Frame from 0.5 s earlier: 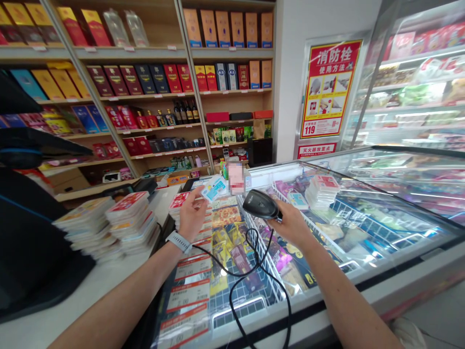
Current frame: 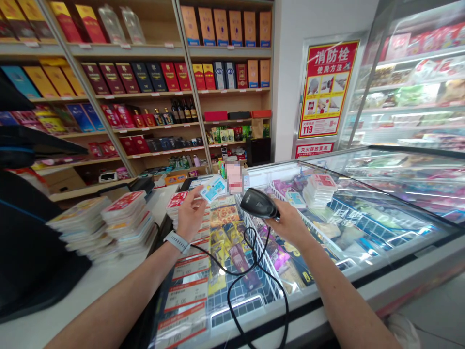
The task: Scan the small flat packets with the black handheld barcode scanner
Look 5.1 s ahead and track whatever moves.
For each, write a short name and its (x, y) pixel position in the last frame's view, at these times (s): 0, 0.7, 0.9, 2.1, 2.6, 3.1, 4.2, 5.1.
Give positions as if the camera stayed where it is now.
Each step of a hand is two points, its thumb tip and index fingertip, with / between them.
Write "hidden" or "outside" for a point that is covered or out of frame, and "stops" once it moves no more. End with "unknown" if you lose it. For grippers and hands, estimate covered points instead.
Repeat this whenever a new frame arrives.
small flat blue and white packet: (213, 189) (214, 191) (213, 190) (212, 190) (212, 190) (212, 190) (212, 190) (182, 178)
left hand: (208, 202)/(203, 188) (208, 202)/(205, 188) (207, 202)/(204, 188) (206, 202)/(203, 189) (205, 202)/(202, 188) (205, 202)/(203, 189) (206, 202)/(203, 188) (170, 189)/(175, 176)

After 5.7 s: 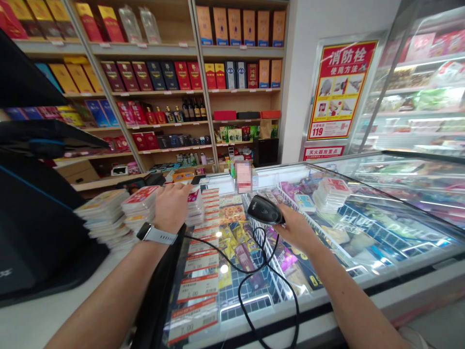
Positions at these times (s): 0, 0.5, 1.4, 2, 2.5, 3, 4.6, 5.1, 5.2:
black handheld barcode scanner: (266, 210) (266, 211) (266, 210) (267, 209) (268, 209) (268, 207) (275, 200) stops
left hand: (187, 193)/(193, 190) (188, 196)/(195, 198) (187, 197)/(194, 197) (197, 200)/(197, 200) (210, 204)/(215, 196) (234, 223)/(240, 211) unknown
right hand: (276, 223)/(270, 214) (277, 223)/(271, 215) (277, 224)/(271, 216) (277, 222)/(272, 213) (277, 221)/(273, 213) (279, 220)/(274, 212) (284, 215)/(282, 206) stops

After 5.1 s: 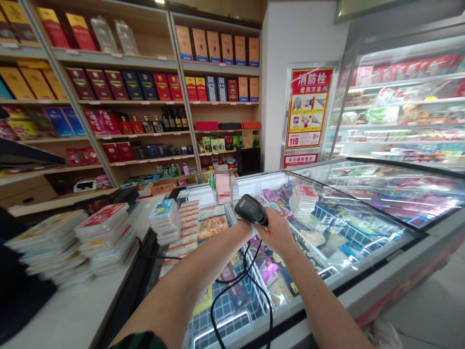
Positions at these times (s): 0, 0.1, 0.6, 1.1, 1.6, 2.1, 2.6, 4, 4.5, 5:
small flat blue and white packet: hidden hidden hidden (227, 222) (227, 221) (224, 220) (219, 224) (220, 232) (224, 232) (208, 214)

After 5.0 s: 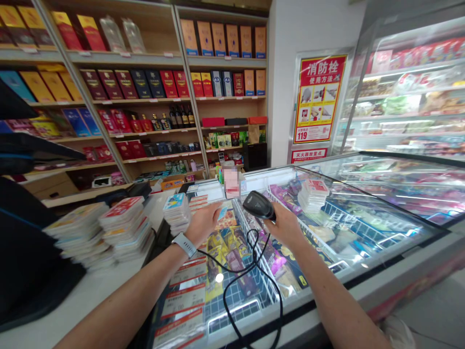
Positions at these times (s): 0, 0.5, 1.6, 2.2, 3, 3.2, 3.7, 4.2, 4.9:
small flat blue and white packet: (218, 207) (220, 211) (222, 212) (222, 213) (224, 212) (224, 213) (222, 210) (219, 203) (212, 193)
left hand: (220, 210)/(223, 205) (212, 211)/(214, 202) (214, 217)/(216, 215) (210, 221)/(214, 210) (213, 219)/(220, 207) (215, 219)/(220, 207) (216, 217)/(217, 206) (215, 212)/(212, 199) (207, 203)/(204, 191)

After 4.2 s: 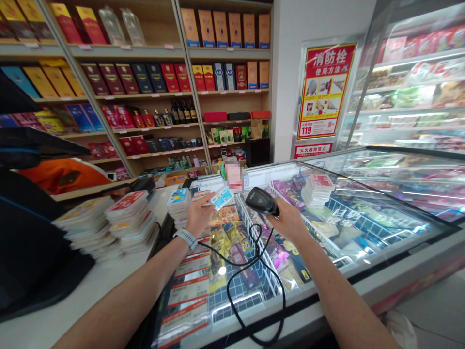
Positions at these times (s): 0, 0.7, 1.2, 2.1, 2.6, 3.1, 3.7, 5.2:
small flat blue and white packet: (222, 198) (215, 188) stops
left hand: (218, 207)/(215, 194) (210, 198)/(206, 186) stops

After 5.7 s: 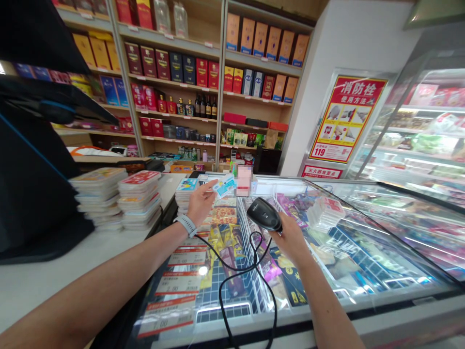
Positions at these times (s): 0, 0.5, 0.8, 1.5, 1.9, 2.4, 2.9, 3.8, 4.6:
small flat blue and white packet: (225, 185) (224, 186) (225, 186) (226, 186) (226, 186) (228, 183) (201, 180) (145, 173) (148, 172)

